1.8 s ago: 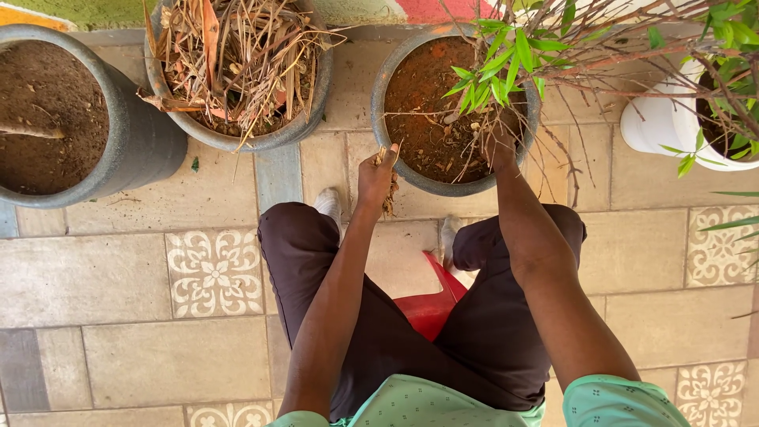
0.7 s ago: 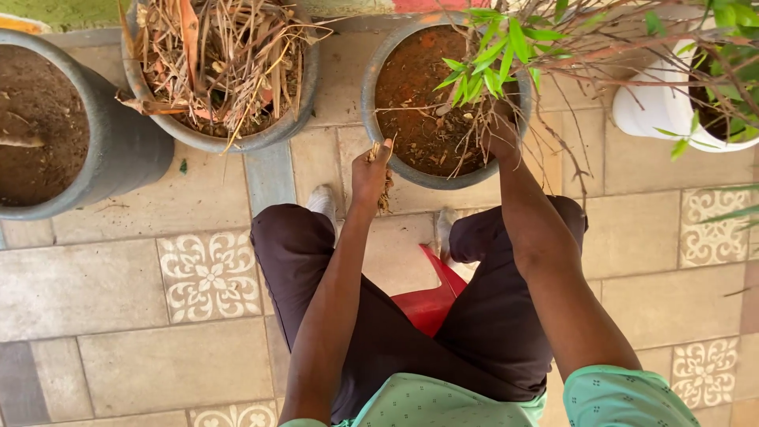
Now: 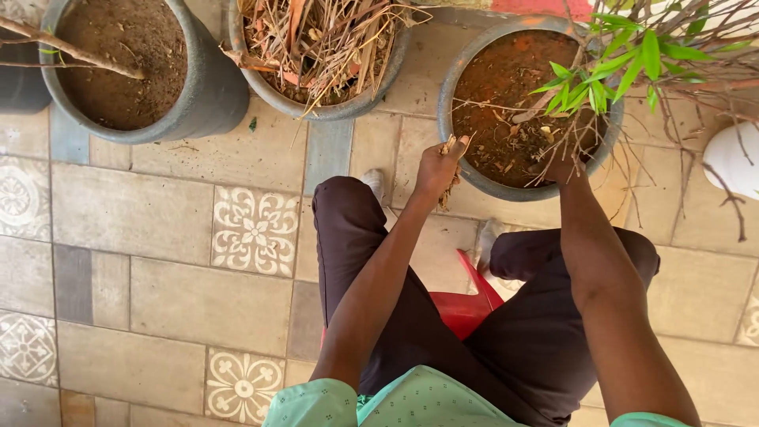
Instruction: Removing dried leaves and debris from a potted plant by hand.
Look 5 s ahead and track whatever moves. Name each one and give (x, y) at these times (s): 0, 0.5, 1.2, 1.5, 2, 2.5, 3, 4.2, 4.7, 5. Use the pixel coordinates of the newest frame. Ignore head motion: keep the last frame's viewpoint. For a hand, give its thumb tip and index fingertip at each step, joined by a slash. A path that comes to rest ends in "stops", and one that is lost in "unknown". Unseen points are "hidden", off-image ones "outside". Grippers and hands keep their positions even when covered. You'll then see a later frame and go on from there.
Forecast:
left hand: (467, 137)/(461, 159) (459, 134)/(452, 158) (458, 145)/(453, 165) (458, 143)/(456, 160) (459, 144)/(456, 159) (461, 142)/(459, 157) (457, 142)/(453, 160) (466, 144)/(459, 166) (468, 146)/(459, 169) (478, 153)/(470, 175)
right hand: (528, 130)/(525, 115) (568, 150)/(571, 133) (543, 158)/(558, 143) (523, 135)/(540, 123) (522, 143)/(541, 128) (517, 145)/(535, 118) (520, 161)/(527, 141) (515, 137)/(513, 143) (525, 123)/(531, 131) (531, 111)/(530, 113)

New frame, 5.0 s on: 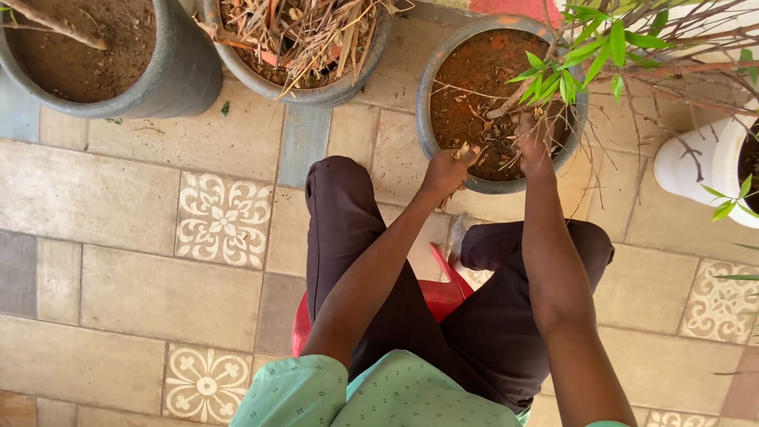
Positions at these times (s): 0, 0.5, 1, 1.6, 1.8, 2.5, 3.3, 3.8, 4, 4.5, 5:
bunch of dried leaves and twigs: (455, 174) (457, 189) (464, 185) (431, 194) (421, 197) (402, 156) (381, 162) (374, 155) (376, 152) (374, 158) (382, 169)
left hand: (479, 147)/(469, 169) (481, 159)/(475, 176) (466, 147)/(478, 157) (448, 157)/(468, 166) (438, 151)/(456, 159) (391, 123)/(411, 136) (381, 134)/(392, 136) (378, 130)/(388, 148) (382, 129)/(394, 154) (377, 133)/(382, 149) (391, 139)/(381, 156)
right hand: (523, 112)/(521, 114) (546, 105)/(517, 127) (509, 116)/(493, 139) (450, 115)/(437, 122) (485, 125)/(469, 131) (427, 154)/(419, 154) (389, 180)/(392, 163) (373, 180)/(374, 154) (373, 174)/(381, 142) (371, 178)/(375, 146) (378, 184)/(389, 148)

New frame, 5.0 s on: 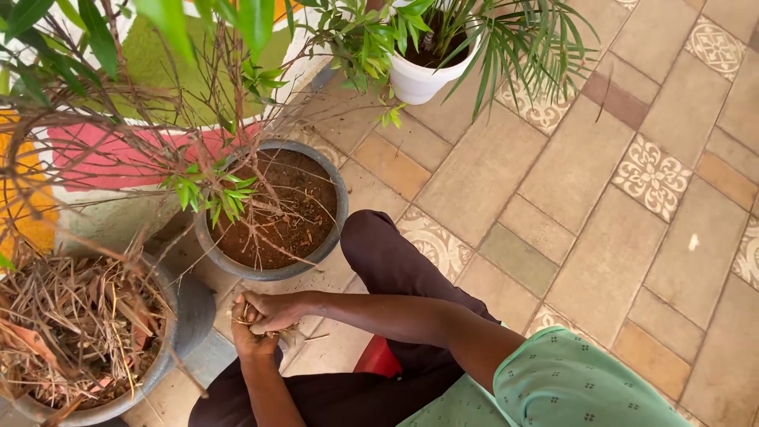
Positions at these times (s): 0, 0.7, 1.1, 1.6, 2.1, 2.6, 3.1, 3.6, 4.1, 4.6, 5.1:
bunch of dried leaves and twigs: (253, 317) (288, 318) (295, 318) (302, 304) (300, 304) (298, 302) (298, 300) (306, 294) (307, 305) (292, 305) (295, 298)
left hand: (238, 296)/(245, 311) (271, 294)/(283, 291) (280, 291)/(295, 287) (282, 281)/(288, 285) (279, 282)/(287, 277) (280, 276)/(287, 281) (281, 275)/(286, 284) (282, 276)/(293, 279) (284, 283)/(293, 274) (274, 287)/(286, 288) (270, 285)/(279, 294)
right hand: (254, 330)/(240, 303) (264, 337)/(260, 301) (277, 332)/(268, 297) (318, 220)/(323, 210) (328, 196)/(331, 175) (336, 190)/(334, 179) (330, 195)/(324, 186) (289, 268)/(286, 270) (286, 303)/(283, 299) (273, 296)/(269, 293) (336, 250)/(320, 229)

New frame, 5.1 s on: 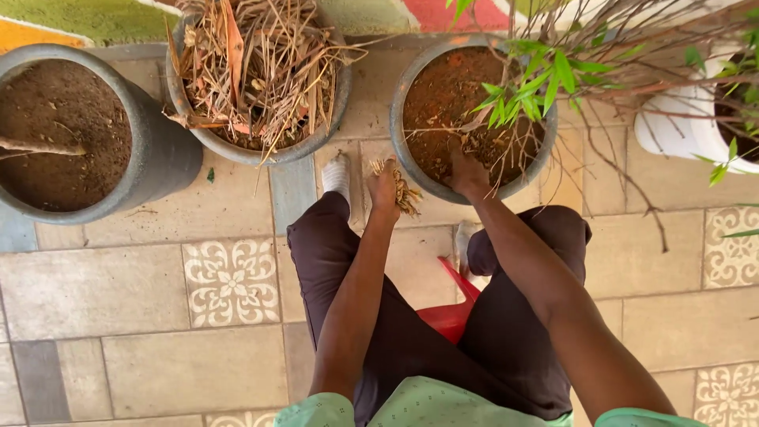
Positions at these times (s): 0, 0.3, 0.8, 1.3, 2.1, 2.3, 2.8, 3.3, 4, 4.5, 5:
bunch of dried leaves and twigs: (400, 189) (404, 193) (406, 191) (408, 191) (409, 193) (411, 194) (419, 200) (400, 186) (397, 185) (395, 190) (403, 202)
left hand: (391, 158)/(392, 173) (395, 162)/(396, 174) (398, 159)/(400, 170) (402, 159)/(402, 172) (403, 161)/(404, 172) (404, 162)/(409, 170) (413, 163)/(421, 161) (385, 163)/(408, 168) (380, 162)/(400, 164) (383, 166)/(393, 179) (393, 165)/(402, 179)
right hand: (450, 181)/(455, 151) (454, 180)/(457, 169) (439, 176)/(444, 158) (438, 169)/(435, 163) (430, 160)/(426, 158) (421, 153)/(421, 151) (414, 189)/(413, 185) (403, 195)/(401, 189) (399, 195)/(398, 193) (398, 199)/(395, 196) (399, 181)/(399, 167)

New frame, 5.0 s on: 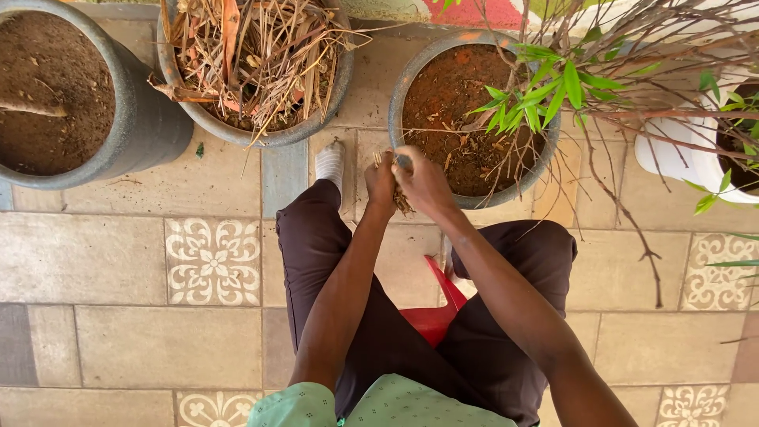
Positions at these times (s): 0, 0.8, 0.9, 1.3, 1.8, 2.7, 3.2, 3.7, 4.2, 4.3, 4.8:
right hand: (395, 168)/(396, 153) (441, 119)/(470, 109) (438, 128)/(463, 118) (427, 126)/(431, 107) (446, 125)/(453, 109) (473, 176)/(465, 166) (476, 154)/(474, 133) (485, 164)/(488, 144) (485, 173)/(484, 164) (495, 160)/(495, 149) (480, 167)/(488, 138)

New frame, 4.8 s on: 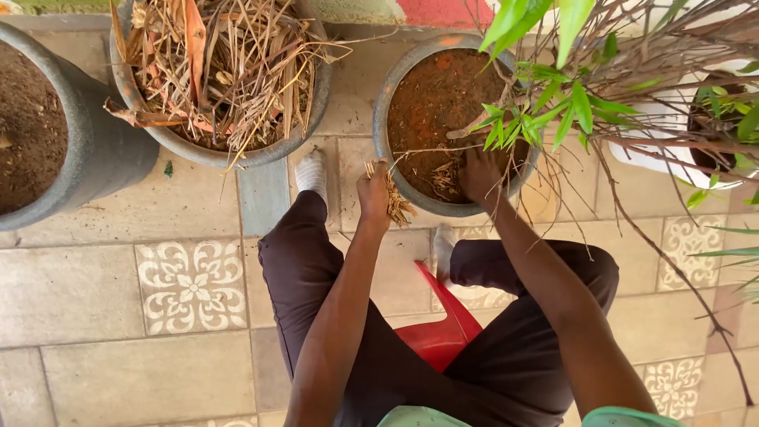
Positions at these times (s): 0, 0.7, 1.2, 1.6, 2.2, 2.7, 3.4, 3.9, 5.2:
bunch of dried leaves and twigs: (393, 197) (393, 202) (388, 207) (393, 215) (388, 218) (397, 211) (387, 209) (360, 210) (337, 223)
left hand: (382, 159)/(384, 174) (383, 167)/(387, 175) (387, 167)/(387, 182) (389, 179)/(392, 186) (387, 180)/(385, 196) (386, 177)/(396, 182) (373, 172)/(382, 181) (342, 172)/(345, 184) (335, 189)/(338, 204)
right hand: (462, 170)/(469, 140) (458, 178)/(455, 168) (464, 150)/(463, 142) (446, 153)/(454, 143) (461, 133)/(461, 129) (419, 198)/(415, 192) (394, 236)/(389, 230) (370, 241)/(371, 233) (411, 200)/(400, 191)

